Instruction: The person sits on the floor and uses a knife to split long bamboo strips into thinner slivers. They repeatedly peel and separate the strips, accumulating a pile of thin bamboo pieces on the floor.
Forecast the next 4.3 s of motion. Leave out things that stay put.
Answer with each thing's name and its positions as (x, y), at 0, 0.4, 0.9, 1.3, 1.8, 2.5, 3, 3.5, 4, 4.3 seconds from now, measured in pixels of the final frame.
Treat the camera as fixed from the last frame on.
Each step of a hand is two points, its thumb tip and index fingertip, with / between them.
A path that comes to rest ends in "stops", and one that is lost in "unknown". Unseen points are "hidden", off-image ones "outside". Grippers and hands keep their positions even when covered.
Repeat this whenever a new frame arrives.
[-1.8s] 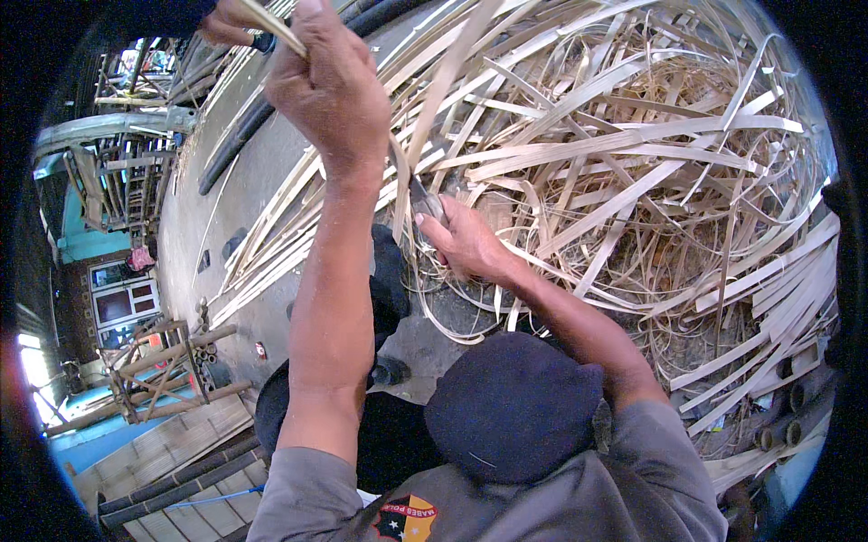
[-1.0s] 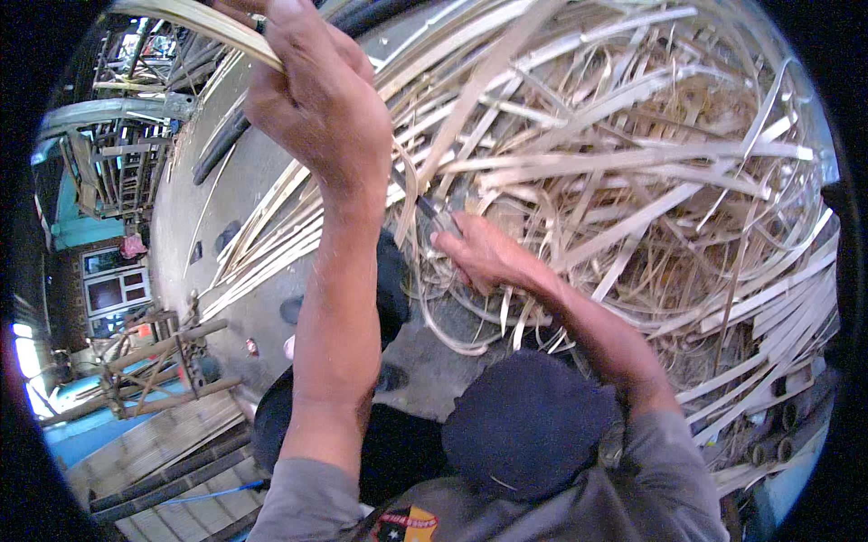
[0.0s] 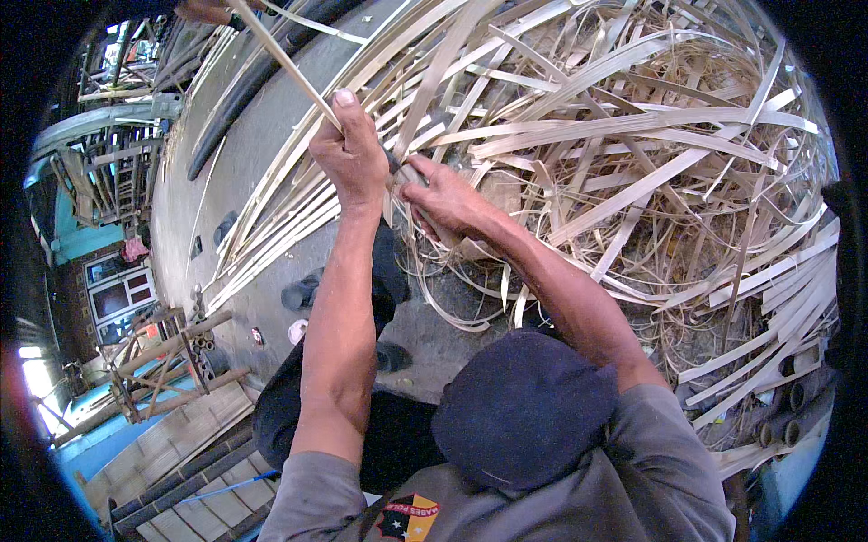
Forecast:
long knife with wooden handle: (401, 173) (420, 145) (391, 195) (419, 231) (404, 243) (429, 232) (434, 286) stops
thin bamboo strip: (323, 108) (269, 150) (271, 155) (419, 78) (356, 107) (365, 27) (618, 75) (663, 122) (658, 80) (577, 107)
flat bamboo sliver: (437, 75) (469, 91) (435, 89) (479, 54) (379, 73) outside (709, 138) (753, 237) (809, 336) (799, 332)
left hand: (346, 95)/(369, 136) (275, 131)/(313, 169) (286, 124)/(324, 163) (464, 86)/(443, 75) (410, 100)/(398, 123) (453, 78)/(447, 94) (608, 123)/(580, 110) (614, 142)/(600, 135) (548, 83)/(520, 77) (454, 124)/(433, 119)
right hand: (401, 191)/(399, 175) (433, 174)/(430, 170) (413, 228)/(417, 212) (428, 243)/(439, 236) (405, 265)/(418, 259) (424, 273)/(444, 241) (563, 211)/(537, 210) (710, 274)/(688, 262) (761, 365)/(745, 362) (768, 353)/(758, 352)

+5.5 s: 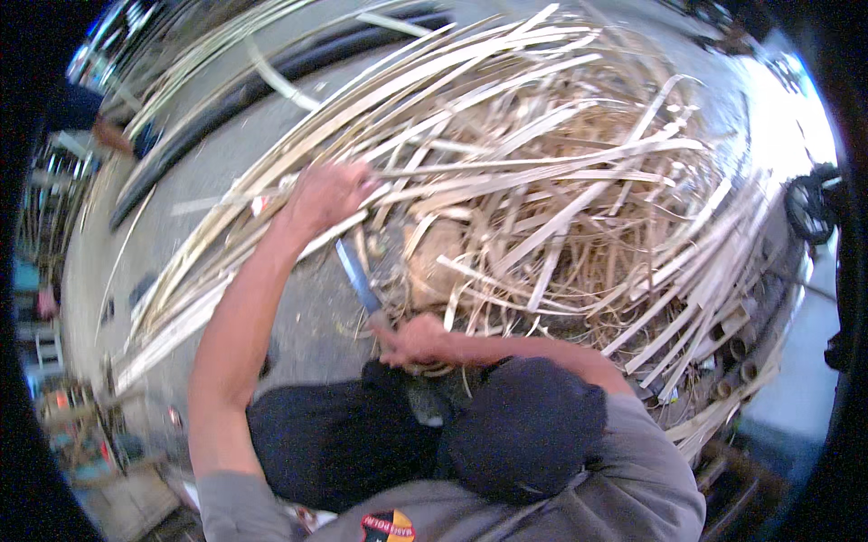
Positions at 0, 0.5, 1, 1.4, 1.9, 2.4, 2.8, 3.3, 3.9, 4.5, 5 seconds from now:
long knife with wooden handle: (366, 295) (402, 279) (616, 56) (618, 210) (649, 175) (593, 254) (740, 242) (692, 202) (647, 192) (607, 177) (433, 179)
thin bamboo strip: (420, 172) (403, 130) (411, 121) (366, 162) (330, 156) (396, 81) (604, 158) (604, 158) hidden hidden hidden
left hand: (376, 186)/(358, 182) (342, 138)/(309, 143) (333, 123)/(296, 124) (255, 170)/(224, 177) (211, 191)/(186, 199) (371, 122)/(372, 109) (650, 101)/(627, 56) (559, 233)/(566, 177) (474, 185)/(487, 167) (317, 258)/(306, 244) (317, 251)/(304, 262)
right hand: (386, 364)/(377, 323) (440, 334)/(443, 307) (588, 163)/(607, 133) (604, 254)/(616, 244) (618, 234)/(626, 217) (569, 317)/(575, 310) (691, 273)/(688, 279) (659, 217)/(653, 228) (623, 256)/(632, 247) (601, 251)/(605, 242) (475, 247)/(477, 236)

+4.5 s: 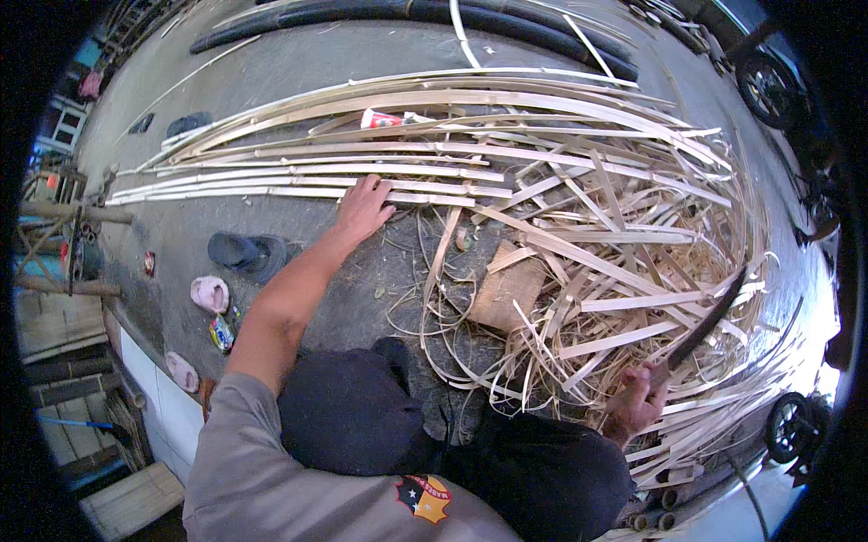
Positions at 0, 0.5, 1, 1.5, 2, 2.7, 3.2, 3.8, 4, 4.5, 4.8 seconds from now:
long knife with wooden handle: (698, 332) (589, 238) (563, 229) (539, 239) (543, 237) (518, 309) (521, 283) (517, 207) (500, 229) (460, 236) (465, 245)
long pale bamboo strip: (298, 192) (303, 197) (314, 245) (345, 246) (347, 252) (301, 182) (354, 143) (414, 154) (402, 170) (393, 178) (399, 174)
left hand: (392, 207)/(389, 187) (407, 208)/(384, 207) (449, 261)/(426, 261) (442, 261)/(425, 252) (346, 242)/(361, 250) (310, 165)/(336, 191) (390, 122)/(408, 167) (491, 152)/(489, 194) (498, 173)/(484, 212) (500, 177)/(481, 216) (504, 184)/(481, 217)
right hand: (643, 371)/(648, 364) (559, 305)/(563, 295) (535, 286)/(535, 285) (517, 289)/(516, 295) (513, 295)/(525, 288) (536, 360)/(546, 349) (512, 341)/(529, 335) (491, 293)/(498, 292) (477, 286)/(486, 292) (459, 290)/(475, 296) (475, 287)/(486, 297)

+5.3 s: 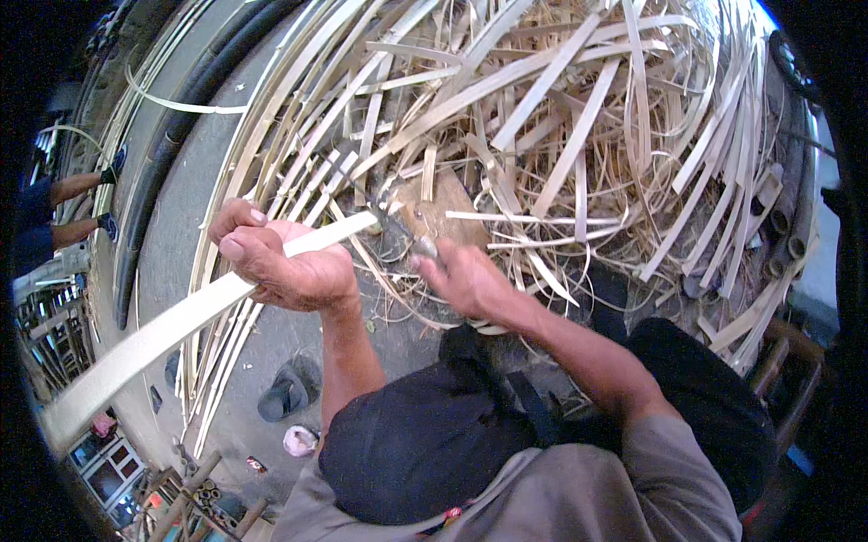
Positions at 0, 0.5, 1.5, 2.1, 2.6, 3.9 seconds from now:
long knife with wooden handle: (380, 214) (383, 233) (352, 241) (330, 246) (394, 216) outside
long pale bamboo strip: (228, 290) (220, 290) (226, 306) (221, 310) (221, 305) outside
left hand: (222, 243)/(256, 232) (223, 248)/(264, 245) (210, 270)/(263, 274) (206, 268)/(261, 273) (200, 269)/(246, 258) (356, 180)/(413, 220)
right hand: (413, 262)/(441, 260) (405, 273)/(426, 266) (384, 265)/(410, 257) (390, 263)/(418, 253) (412, 260)/(438, 257) (405, 223)/(393, 165)

